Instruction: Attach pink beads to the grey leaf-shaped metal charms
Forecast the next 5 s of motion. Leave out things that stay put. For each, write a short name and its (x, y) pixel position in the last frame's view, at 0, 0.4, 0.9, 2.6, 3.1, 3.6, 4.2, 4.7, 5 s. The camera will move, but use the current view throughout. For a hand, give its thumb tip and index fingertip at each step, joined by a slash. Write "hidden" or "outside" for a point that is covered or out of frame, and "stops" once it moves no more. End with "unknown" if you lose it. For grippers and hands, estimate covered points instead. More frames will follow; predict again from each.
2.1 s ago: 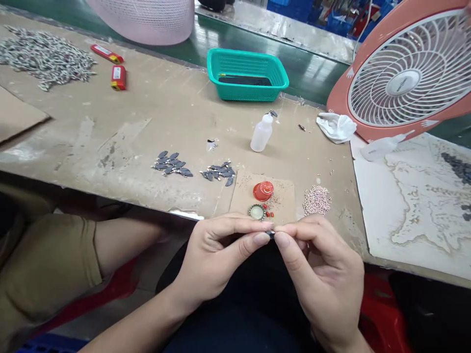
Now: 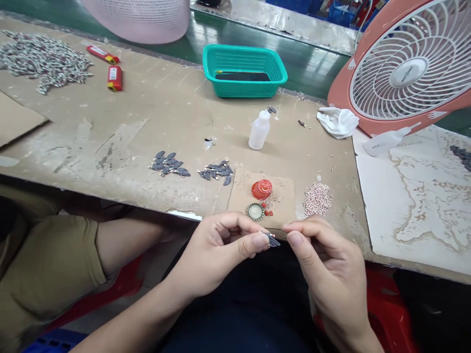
small pink bead: hidden hidden hidden hidden (296, 244) (277, 239) (287, 207) (269, 191) (268, 191)
left hand: (271, 238)/(270, 246) (267, 235)/(275, 235) (267, 235)/(276, 234) (206, 176)/(203, 162) (299, 246)/(291, 255) (273, 243)/(272, 247) (224, 181)/(222, 183) (204, 195)/(215, 197) (214, 200)/(213, 198)
right hand: (289, 236)/(282, 233) (277, 242)/(271, 244) (274, 242)/(269, 247) (340, 192)/(335, 193) (301, 254)/(295, 254) (280, 243)/(276, 242) (292, 207)/(290, 210) (278, 191)/(273, 196) (275, 191)/(272, 195)

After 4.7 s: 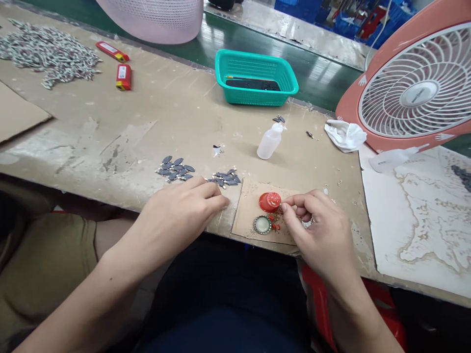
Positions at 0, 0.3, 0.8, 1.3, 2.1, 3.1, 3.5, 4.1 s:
grey leaf-shaped charm: hidden hidden (230, 205) (240, 232) (280, 254) (280, 251) (277, 253) (277, 259)
small pink bead: (280, 204) (278, 204) (277, 204) (286, 217) (284, 251) hidden hidden hidden
left hand: (212, 204)/(222, 206) (222, 210)/(221, 207) (212, 206)/(233, 205) (238, 231)/(236, 228) (282, 259)/(288, 253) (279, 256)/(291, 259) (279, 255)/(278, 252) (280, 262)/(280, 257)
right hand: (288, 205)/(283, 209) (286, 205)/(282, 209) (285, 205)/(282, 208) (290, 215)/(289, 221) (288, 255)/(286, 256) (285, 255)/(281, 261) (287, 256)/(281, 256) (284, 259)/(281, 267)

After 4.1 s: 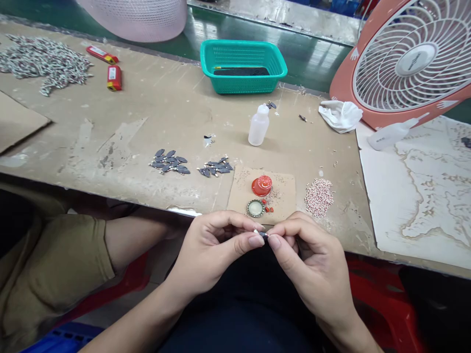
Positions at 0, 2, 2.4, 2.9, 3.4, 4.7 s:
small pink bead: hidden hidden (297, 232) (273, 231) (278, 209) (268, 187)
left hand: (266, 239)/(264, 233) (219, 180)/(218, 169) (302, 236)/(300, 246) (274, 231)/(267, 247) (206, 176)/(208, 177) (189, 187)/(202, 186)
right hand: (271, 237)/(267, 244) (339, 192)/(336, 195) (299, 242)/(296, 241) (278, 238)/(274, 238) (283, 210)/(279, 213) (273, 186)/(275, 190)

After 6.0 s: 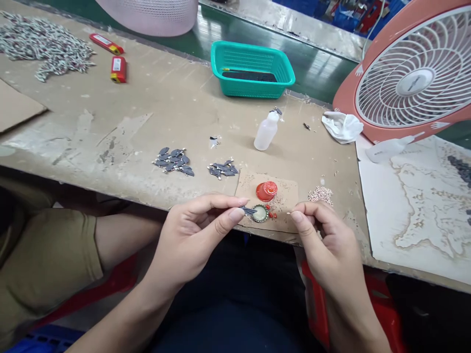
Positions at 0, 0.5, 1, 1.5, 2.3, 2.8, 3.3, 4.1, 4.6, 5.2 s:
grey leaf-shaped charm: (249, 211) (281, 240) (280, 241) (280, 242) (278, 240) (279, 242) (280, 247) hidden hidden hidden
small pink bead: (288, 213) (289, 240) (284, 239) hidden hidden hidden hidden hidden hidden hidden
left hand: (245, 212)/(250, 203) (277, 243)/(291, 235) (278, 246)/(294, 240) (273, 248)/(283, 228) (273, 240)/(274, 225) (279, 243)/(279, 242) (276, 247)/(280, 251) unknown
right hand: (295, 213)/(292, 221) (295, 240)/(292, 244) (289, 241)/(286, 245) (289, 242)/(285, 249) (285, 245)/(280, 240) (286, 249)/(284, 245) (290, 254)/(290, 252) (337, 211)/(335, 205) (338, 210)/(333, 210) (351, 209)/(345, 209)

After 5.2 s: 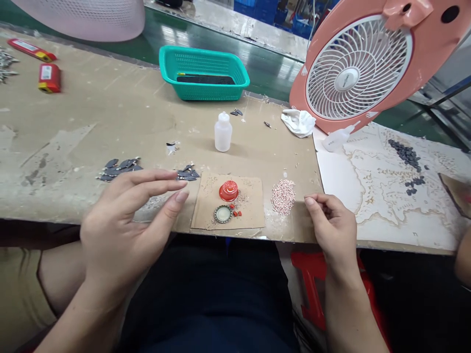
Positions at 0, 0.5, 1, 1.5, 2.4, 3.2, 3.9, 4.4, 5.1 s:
grey leaf-shaped charm: hidden hidden hidden hidden hidden (171, 183) (151, 189) (148, 194) (205, 231)
small pink bead: hidden hidden hidden (258, 246) (245, 243) (239, 196) (234, 195) (233, 195) (237, 222)
left hand: (185, 197)/(185, 185) (265, 244)/(269, 243) (255, 238)/(260, 238) (265, 254)/(258, 255) (242, 239)/(242, 251) (165, 185)/(167, 183) (147, 195)/(150, 188) (149, 201)/(144, 183) (206, 234)/(201, 225)
right hand: (308, 199)/(305, 200) (295, 210)/(292, 210) (304, 207)/(297, 209) (262, 255)/(261, 248) (251, 252)/(247, 244) (243, 196)/(243, 200) (238, 196)/(239, 201) (237, 195)/(238, 201) (241, 221)/(238, 226)

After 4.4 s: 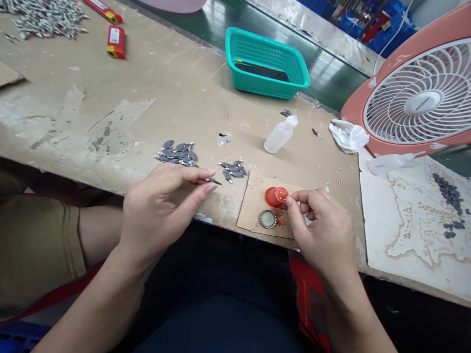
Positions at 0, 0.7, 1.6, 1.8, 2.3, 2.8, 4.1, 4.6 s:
grey leaf-shaped charm: (214, 181) (278, 235) (297, 248) (298, 249) (294, 250) (294, 250) hidden hidden
small pink bead: (286, 199) (306, 232) (300, 246) (300, 247) (296, 247) hidden hidden hidden
left hand: (211, 188)/(216, 171) (276, 237)/(278, 229) (297, 255)/(306, 248) (299, 257)/(305, 250) (295, 255)/(306, 255) (297, 255)/(304, 244) unknown
right hand: (291, 201)/(290, 206) (313, 233)/(307, 237) (303, 249)/(303, 252) (304, 251)/(305, 254) (301, 250)/(299, 256) (300, 251)/(295, 254) (344, 221)/(340, 218) (341, 209)/(334, 210)

